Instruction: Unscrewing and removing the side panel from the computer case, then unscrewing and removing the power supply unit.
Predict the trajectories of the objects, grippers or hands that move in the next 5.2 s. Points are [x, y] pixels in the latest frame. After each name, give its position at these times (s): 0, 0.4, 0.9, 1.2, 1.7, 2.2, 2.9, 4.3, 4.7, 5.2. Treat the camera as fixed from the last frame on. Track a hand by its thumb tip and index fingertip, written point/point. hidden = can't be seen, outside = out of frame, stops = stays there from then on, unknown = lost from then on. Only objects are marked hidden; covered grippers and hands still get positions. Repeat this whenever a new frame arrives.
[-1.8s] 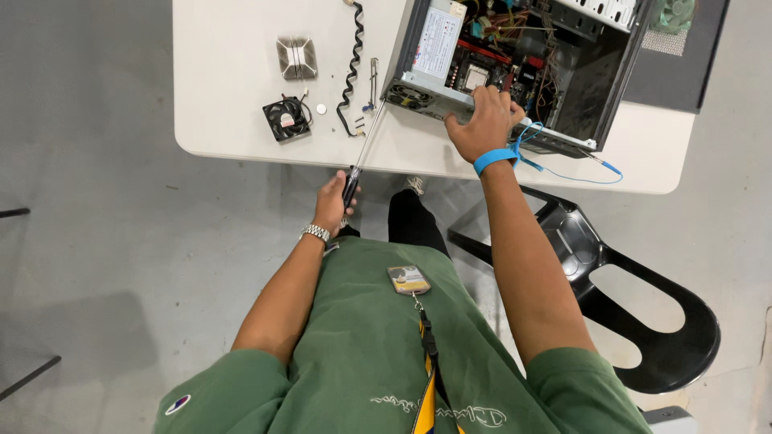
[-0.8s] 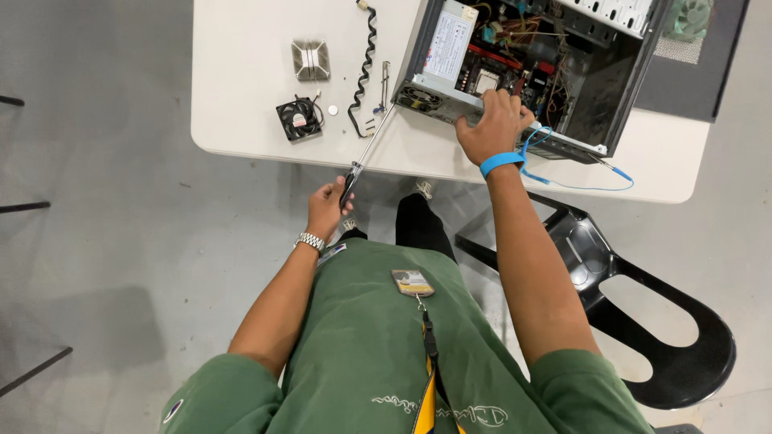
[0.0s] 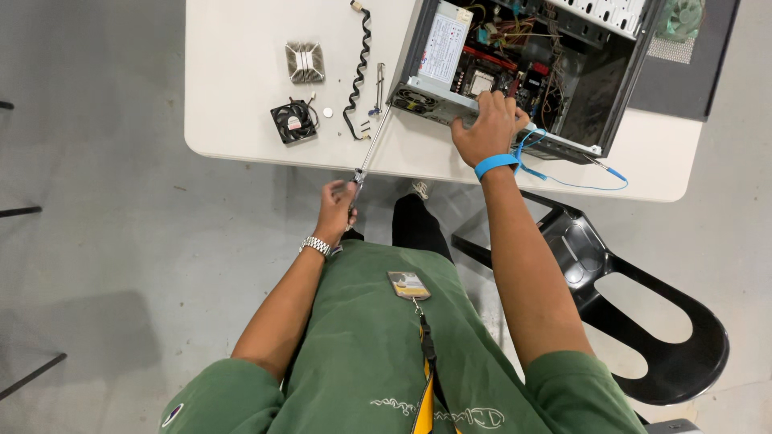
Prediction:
black-handled screwdriver: [364, 166] [366, 165] [364, 165] [363, 167] [363, 167] [365, 166] [349, 183] [267, 259] [321, 160] [342, 125]
open black computer case: [531, 58] [527, 52] [530, 41] [532, 41] [533, 43] [530, 45] [537, 46] [537, 46] [537, 46] [529, 31]
left hand: [356, 187]/[345, 189] [373, 198]/[351, 191] [359, 187]/[359, 194] [364, 191]/[353, 193] [346, 184]/[361, 197] [367, 183]/[356, 184] [360, 207]/[349, 216] [282, 280]/[274, 289] [328, 187]/[321, 186] [362, 149]/[332, 144]
right hand: [458, 123]/[475, 113] [459, 123]/[475, 113] [461, 126]/[475, 115] [462, 126]/[475, 115] [462, 128]/[475, 116] [462, 127]/[476, 117] [439, 132]/[446, 127] [379, 122]/[378, 128] [512, 132]/[510, 127] [526, 115]/[529, 76]

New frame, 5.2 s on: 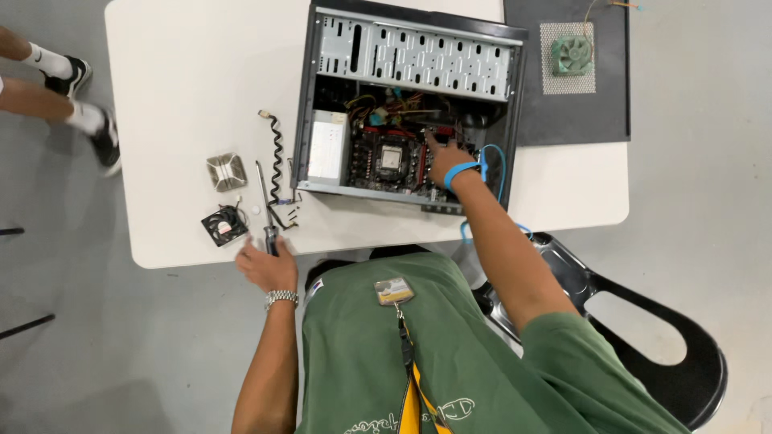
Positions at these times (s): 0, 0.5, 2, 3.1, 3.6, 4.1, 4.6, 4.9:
left hand: [278, 241]/[250, 242] [371, 156]/[364, 153] [370, 154]/[357, 142] [376, 164]/[359, 126] [376, 171]/[359, 134] [373, 177]/[356, 150] [375, 171]/[359, 131] [373, 173]/[358, 136]
right hand: [431, 176]/[427, 140] [425, 177]/[424, 139] [498, 137]/[489, 125] [489, 153]/[490, 152] [490, 153]/[492, 151] [487, 155]/[491, 153] stops

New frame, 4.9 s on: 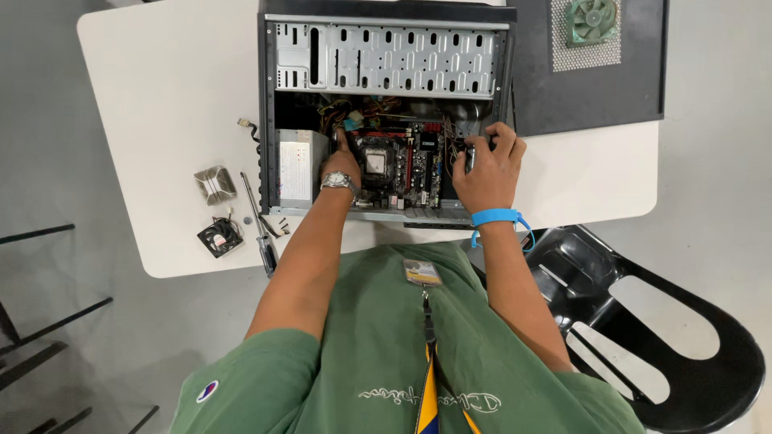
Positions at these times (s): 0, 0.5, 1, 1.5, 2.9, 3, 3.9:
open black computer case: [386, 111] [386, 115] [385, 111] [385, 111] [386, 113] [381, 109] [357, 113]
black RAM stick: hidden hidden hidden [391, 120] [138, 198] [98, 225] [122, 195]
left hand: [355, 175]/[337, 136] [364, 163]/[353, 146] [377, 141]/[388, 132] [387, 141]/[401, 126] [150, 191]/[130, 170] [102, 215]/[97, 208] [157, 182]/[128, 180]
right hand: [467, 161]/[471, 158] [463, 161]/[469, 156] [463, 161]/[468, 158] [463, 162]/[469, 158] [464, 158]/[472, 149] [464, 155]/[470, 147] [288, 170]/[326, 126]

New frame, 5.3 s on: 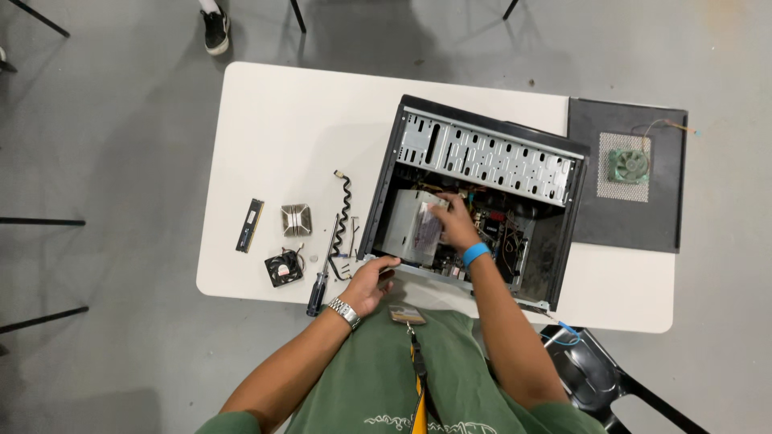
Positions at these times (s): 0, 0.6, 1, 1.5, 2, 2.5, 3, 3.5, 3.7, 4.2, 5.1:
open black computer case: [474, 205] [477, 201] [477, 201] [477, 201] [477, 201] [477, 201] [477, 201] [477, 201] [477, 201] [477, 201] [486, 192]
grey power supply unit with cables: [414, 227] [423, 215] [483, 236] [589, 273] [482, 174] [339, 154] [240, 144] [234, 119] [247, 125] [263, 143] [280, 148]
left hand: [407, 265]/[393, 266] [393, 272]/[384, 270] [363, 269]/[360, 269] [336, 264]/[350, 258] [442, 337]/[396, 299] [371, 237]/[350, 215] [285, 194]/[206, 169] [250, 127]/[205, 138] [270, 139]/[226, 141] [280, 161]/[245, 154] [385, 223]/[374, 200]
right hand: [426, 208]/[434, 197] [440, 208]/[465, 188] [521, 245]/[516, 217] [539, 256]/[528, 234] [522, 214]/[543, 162] [335, 189]/[409, 164] [261, 256]/[296, 166] [502, 278]/[506, 272] [523, 305]/[527, 301] [554, 322]/[573, 321] [564, 273]/[563, 270]

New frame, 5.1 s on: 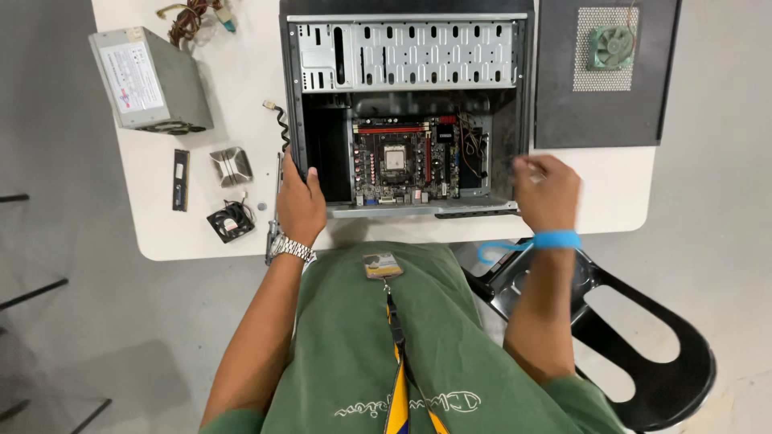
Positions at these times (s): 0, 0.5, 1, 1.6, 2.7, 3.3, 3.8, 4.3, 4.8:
open black computer case: [408, 106] [393, 128] [390, 128] [394, 118] [397, 125] [401, 124] [413, 128] stops
left hand: [309, 177]/[289, 154] [318, 218]/[296, 202] [320, 214]/[294, 201] [320, 213]/[296, 199] [320, 212]/[296, 197] [328, 210]/[304, 199] [338, 212]/[332, 193] [488, 292]/[491, 229] [339, 227]/[289, 212]
right hand: [520, 169]/[520, 165] [427, 107]/[425, 106] [483, 57]/[464, 40] [396, 62]/[389, 66] [352, 144]/[366, 124] [575, 84]/[586, 68] [538, 150]/[550, 116] [478, 162]/[402, 171] [523, 143]/[548, 117]

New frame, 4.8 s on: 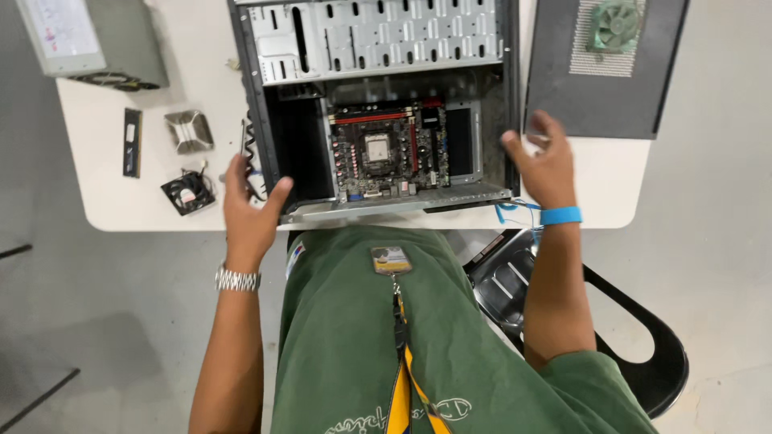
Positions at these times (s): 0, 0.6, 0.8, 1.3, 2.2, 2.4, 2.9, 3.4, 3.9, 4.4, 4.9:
black-handled screwdriver: [235, 186] [235, 186] [235, 186] [235, 186] [235, 186] [235, 186] [235, 186] [238, 184] [233, 213] [328, 178] [340, 179]
open black computer case: [380, 99] [381, 101] [387, 111] [396, 128] [400, 122] [393, 114] [386, 108] stops
left hand: [292, 190]/[238, 162] [280, 185]/[263, 162] [278, 207]/[264, 183] [284, 219]/[268, 200] [281, 212]/[266, 188] [278, 197]/[262, 170] [284, 180]/[260, 154] [255, 230]/[226, 214] [290, 252]/[269, 242] [334, 247]/[337, 244] [332, 239]/[323, 237]
right hand: [510, 138]/[543, 115] [510, 158]/[521, 142] [515, 182]/[527, 167] [518, 193]/[534, 179] [516, 185]/[530, 170] [508, 169]/[523, 153] [373, 159]/[360, 144] [373, 202]/[361, 201] [367, 219]/[353, 199] [366, 210]/[352, 178] [361, 191]/[350, 177]

